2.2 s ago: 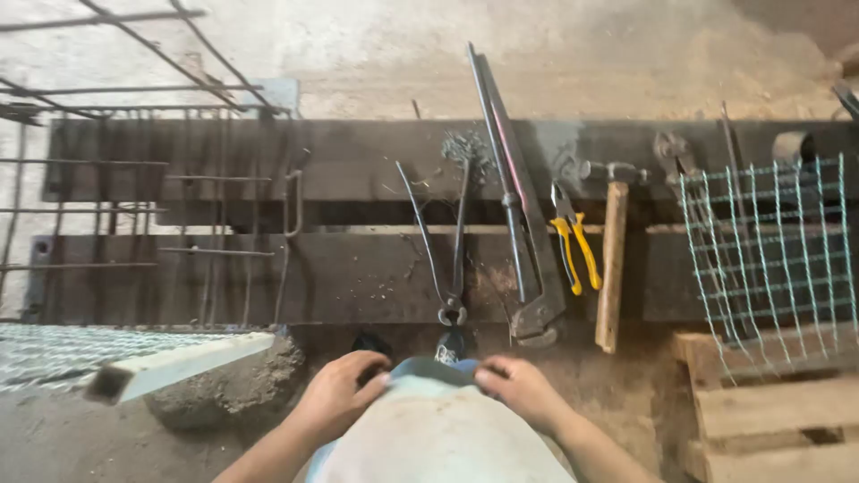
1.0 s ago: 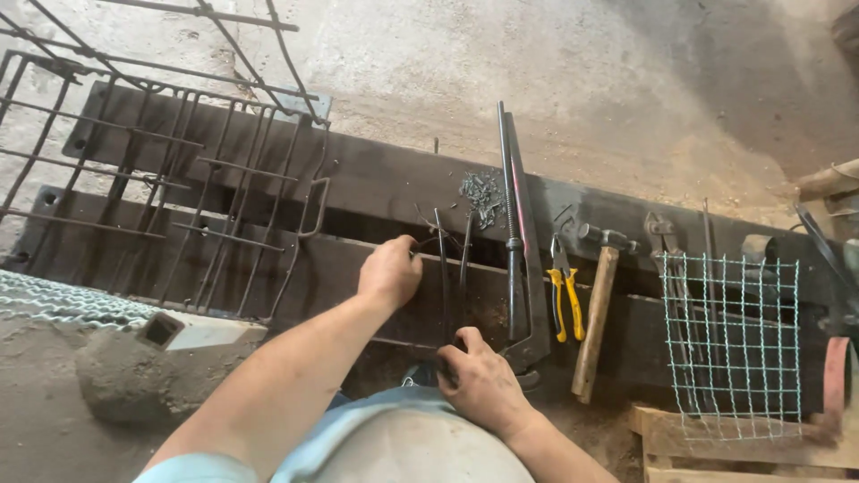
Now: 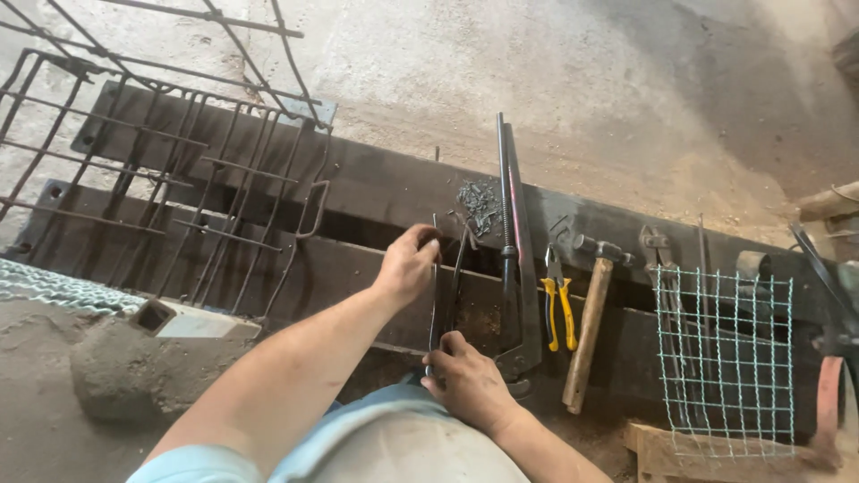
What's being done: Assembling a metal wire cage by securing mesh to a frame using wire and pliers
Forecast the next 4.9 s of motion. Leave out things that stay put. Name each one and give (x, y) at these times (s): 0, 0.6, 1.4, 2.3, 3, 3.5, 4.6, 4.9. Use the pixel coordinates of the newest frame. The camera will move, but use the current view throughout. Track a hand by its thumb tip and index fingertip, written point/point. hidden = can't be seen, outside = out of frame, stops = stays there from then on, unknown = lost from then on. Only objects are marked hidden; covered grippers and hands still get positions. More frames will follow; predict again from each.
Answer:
thin tie wire: (450, 237) (471, 285) (497, 333) (513, 346) (530, 353) (541, 381) (528, 361) (524, 346)
left hand: (434, 241)/(440, 236) (462, 291)/(472, 288) (480, 340)/(487, 335) (494, 355)/(505, 345) (516, 351)/(517, 347) (506, 391)/(536, 371) (501, 345)/(518, 356) (492, 360)/(511, 365)
right hand: (426, 382)/(428, 365) (481, 351)/(481, 330) (535, 417)/(521, 363) (563, 383)/(541, 373) (577, 391)/(570, 376) (572, 403)/(553, 410) (562, 390)/(560, 374) (562, 371)/(563, 359)

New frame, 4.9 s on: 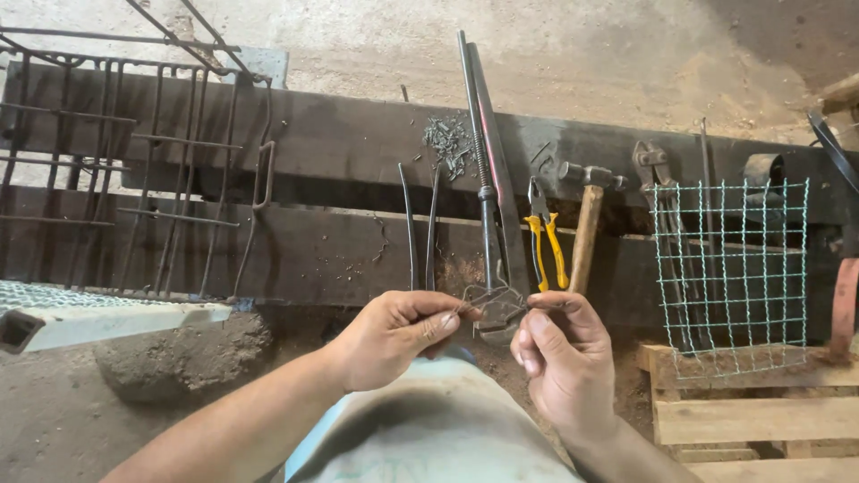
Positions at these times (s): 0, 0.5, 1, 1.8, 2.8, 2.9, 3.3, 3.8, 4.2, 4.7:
thin tie wire: (491, 298) (475, 286) (467, 297) (490, 322) (486, 301) (482, 300) (484, 308) (488, 302) (492, 289) (481, 314)
left hand: (456, 318)/(480, 319) (492, 352)/(512, 338) (493, 367)/(514, 352) (476, 346)/(482, 306) (450, 294)/(462, 325) (445, 291)/(459, 320) (456, 306)/(466, 333) (455, 292)/(464, 310) (459, 296)/(466, 294) (452, 308)/(462, 328)
right hand: (534, 320)/(533, 308) (526, 306)/(531, 292) (522, 317)/(529, 312) (511, 333)/(507, 328) (492, 353)/(463, 352) (487, 344)/(468, 346) (511, 307)/(507, 296) (502, 365)/(485, 354) (514, 360)/(491, 362) (512, 336)/(493, 326)

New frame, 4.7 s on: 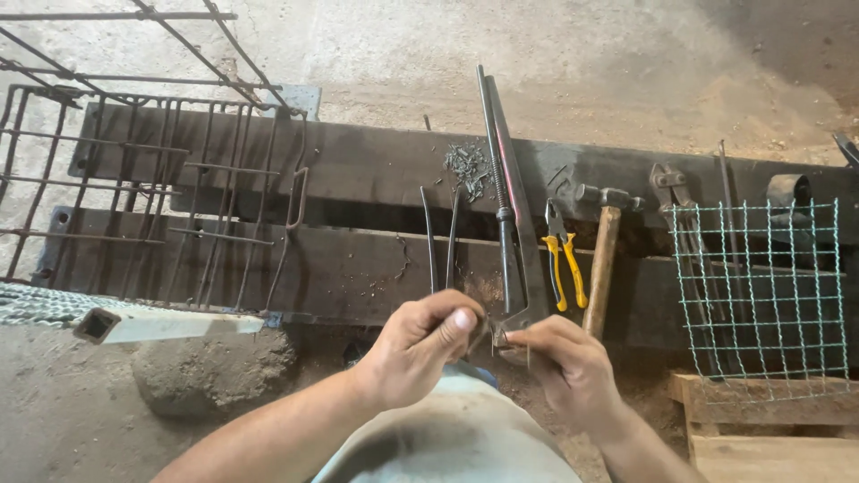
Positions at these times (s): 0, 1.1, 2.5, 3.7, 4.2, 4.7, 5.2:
thin tie wire: (497, 326) (509, 337) (497, 335) (505, 332) (501, 317) (503, 328) (510, 340)
left hand: (469, 317)/(478, 338) (480, 330)/(496, 339) (479, 329)/(477, 355) (489, 325)/(486, 332) (489, 309)/(498, 317) (501, 319)/(502, 328) (500, 349)/(495, 341)
right hand: (528, 349)/(509, 339) (533, 378)/(557, 309) (524, 341)/(502, 314) (521, 352)/(508, 349) (505, 344)/(529, 292) (496, 346)/(515, 319) (517, 327)/(516, 339)

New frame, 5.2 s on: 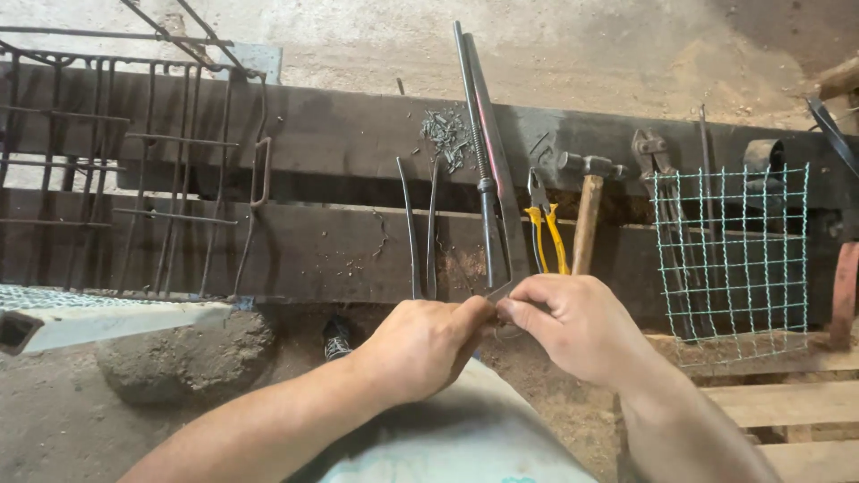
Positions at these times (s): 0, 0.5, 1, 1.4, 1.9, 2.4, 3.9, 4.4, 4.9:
thin tie wire: (497, 319) (489, 317) (483, 313) (475, 299) (441, 302) (408, 304) (460, 377) (504, 381) (390, 403)
thin bent wire piece: hidden hidden (535, 344) (524, 348) (523, 338) (479, 321) (541, 401) (565, 402) (468, 428)
left hand: (487, 329)/(481, 320) (475, 313)/(482, 313) (473, 316)/(478, 312) (460, 300)/(465, 303) (420, 290)/(443, 310) (394, 324)/(408, 327) (451, 376)/(459, 376) (506, 400)/(486, 357) (375, 411)/(382, 410)
right hand: (504, 306)/(503, 318) (489, 302)/(491, 315) (494, 297)/(490, 314) (501, 287)/(499, 305) (510, 273)/(505, 286) (479, 277)/(470, 287) (534, 351)/(524, 364) (561, 362)/(552, 372) (444, 426)/(427, 404)

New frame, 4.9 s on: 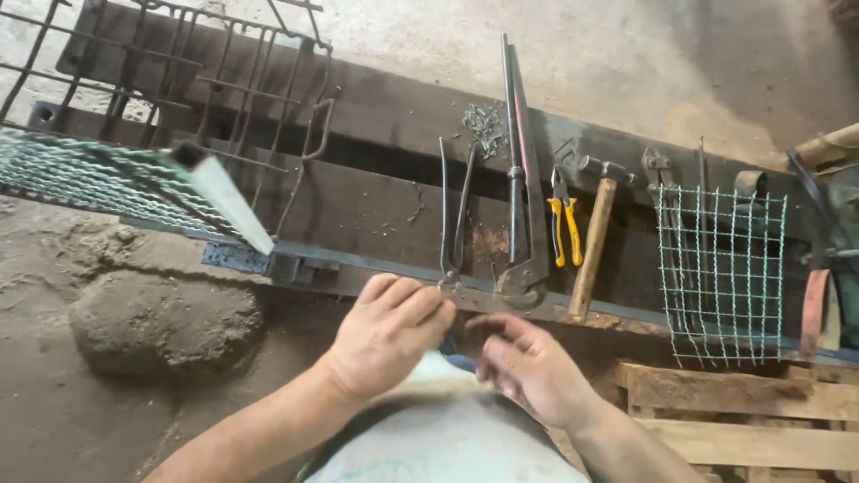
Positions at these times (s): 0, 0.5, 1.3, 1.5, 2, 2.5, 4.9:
thin tie wire: (454, 303) (356, 330) (316, 357) (317, 355) (299, 361) (273, 316) hidden
thin bent wire piece: (494, 369) (439, 325) (414, 164) (408, 161) (398, 211) stops
left hand: (440, 309)/(446, 308) (347, 332)/(353, 325) (323, 363)/(317, 356) (320, 364)/(317, 356) (299, 366)/(300, 360) (267, 335)/(286, 333) (283, 375)/(276, 392)
right hand: (486, 346)/(468, 331) (422, 359)/(414, 360) (445, 171)/(430, 151) (427, 168)/(422, 150) (396, 151)/(420, 128) (420, 213)/(431, 189) (394, 326)/(375, 316)

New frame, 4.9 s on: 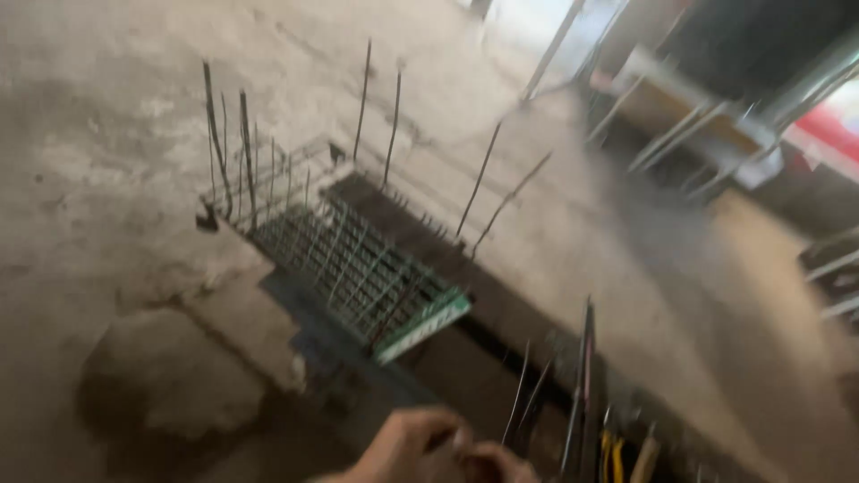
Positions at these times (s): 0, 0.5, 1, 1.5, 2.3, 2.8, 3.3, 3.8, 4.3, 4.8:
thin tie wire: hidden (454, 441) (457, 467) (481, 461) (452, 451) (418, 457) (453, 461) (514, 444) (460, 433) (406, 422)
left hand: (462, 444)/(460, 453) (453, 414)/(458, 426) (452, 428)/(458, 432) (472, 422)/(480, 424) (433, 441)/(440, 443) (403, 460)/(407, 454) (454, 459)/(451, 462) (526, 440)/(526, 438) (523, 434)/(509, 444) (404, 407)/(404, 419)
right hand: (486, 465)/(466, 450) (459, 466)/(447, 473) outside (484, 477)/outside (488, 449)/(469, 450) (446, 442)/(433, 456) (452, 451)/(455, 475) (505, 423)/(492, 440) (488, 426)/(501, 455) (413, 409)/(403, 439)

